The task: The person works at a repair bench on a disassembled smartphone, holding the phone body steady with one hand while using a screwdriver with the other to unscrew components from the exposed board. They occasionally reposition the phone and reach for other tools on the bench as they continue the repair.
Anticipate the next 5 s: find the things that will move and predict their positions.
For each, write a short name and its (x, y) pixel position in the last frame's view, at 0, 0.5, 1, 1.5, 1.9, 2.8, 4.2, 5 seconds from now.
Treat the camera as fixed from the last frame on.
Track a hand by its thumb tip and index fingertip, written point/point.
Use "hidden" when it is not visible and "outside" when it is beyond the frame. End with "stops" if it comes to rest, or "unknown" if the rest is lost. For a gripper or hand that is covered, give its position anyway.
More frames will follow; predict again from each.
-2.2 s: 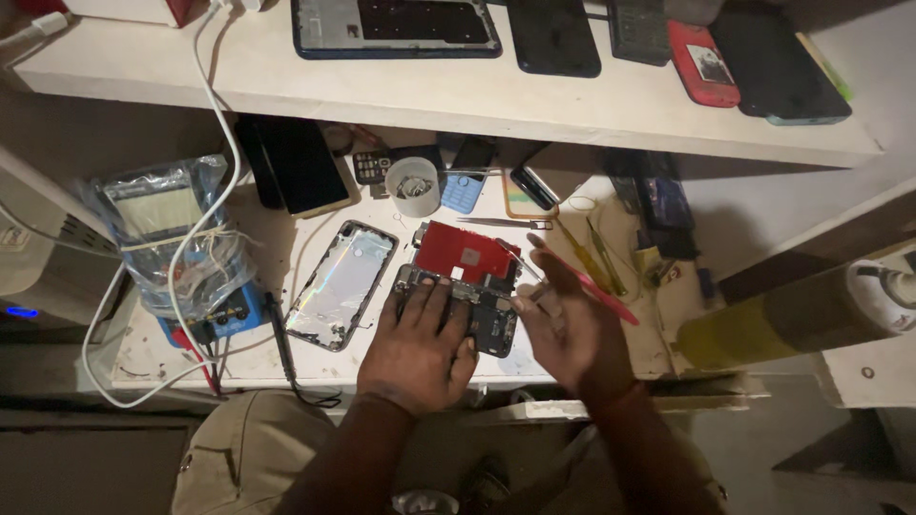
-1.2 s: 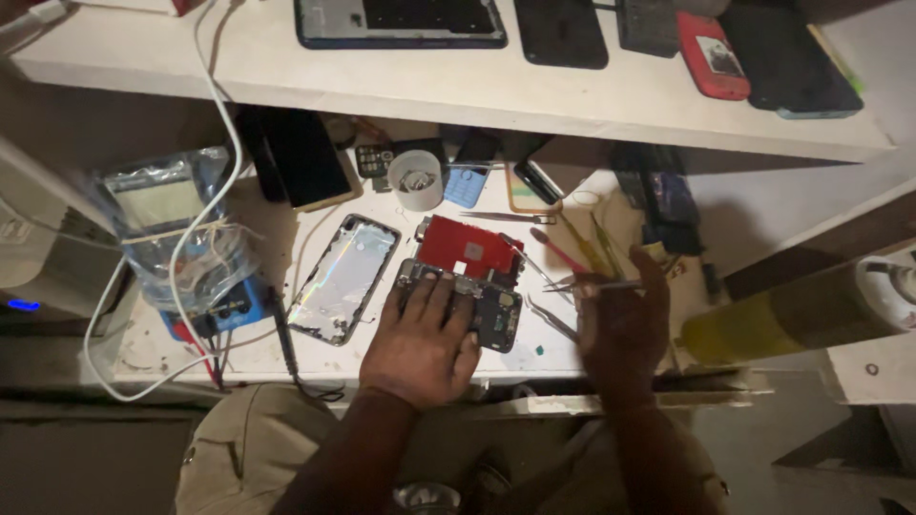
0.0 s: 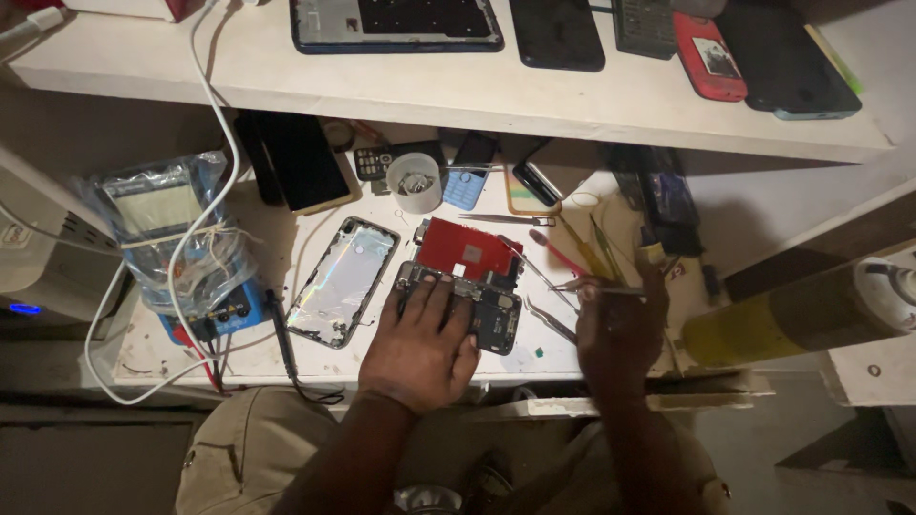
silver precision screwdriver: (603, 290) (578, 315) (567, 321) (569, 321) (565, 321) (547, 313) (540, 301) (531, 304)
right hand: (591, 289)/(635, 257) (568, 315)/(612, 278) (556, 321)/(596, 283) (559, 321)/(604, 282) (557, 322)/(598, 281) (541, 322)/(564, 276) (531, 305)/(545, 279) (522, 316)/(513, 295)

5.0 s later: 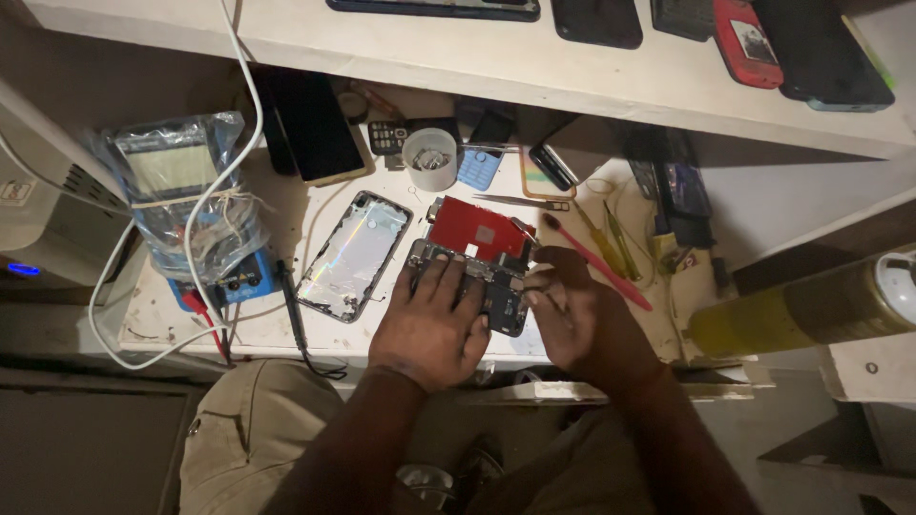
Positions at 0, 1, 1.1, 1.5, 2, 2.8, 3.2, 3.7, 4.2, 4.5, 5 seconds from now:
silver precision screwdriver: (541, 288) (585, 286) (592, 290) (578, 306) (575, 307) (576, 309) (567, 306) (541, 299) (553, 299) stops
right hand: (531, 299)/(523, 278) (567, 291)/(581, 271) (580, 291)/(626, 254) (568, 304)/(623, 270) (563, 301)/(603, 271) (564, 304)/(609, 273) (552, 307)/(588, 262) (534, 309)/(527, 291) (548, 298)/(537, 252) (549, 299)/(542, 276) (539, 291)/(545, 254)

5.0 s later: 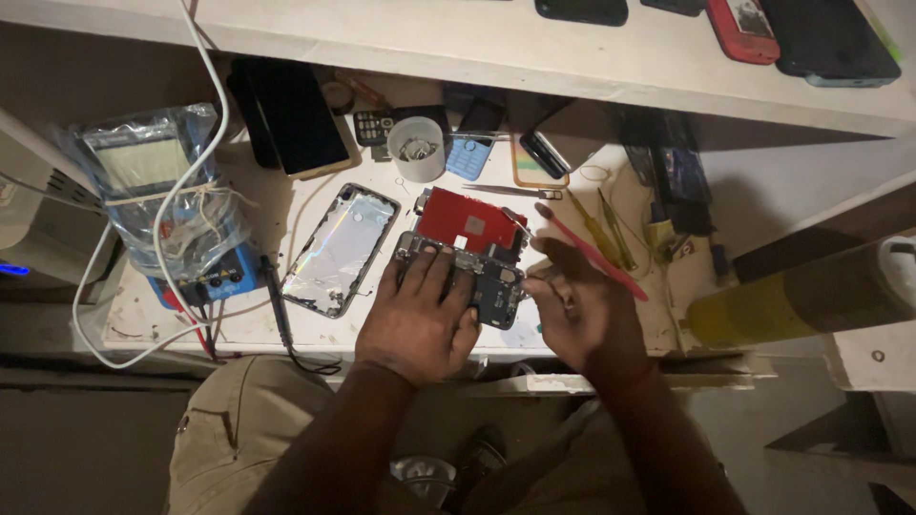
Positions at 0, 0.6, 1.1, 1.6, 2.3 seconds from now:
right hand: (531, 283)/(538, 244) (546, 294)/(558, 257) (553, 287)/(572, 239) (550, 284)/(567, 234) (539, 279)/(562, 228)

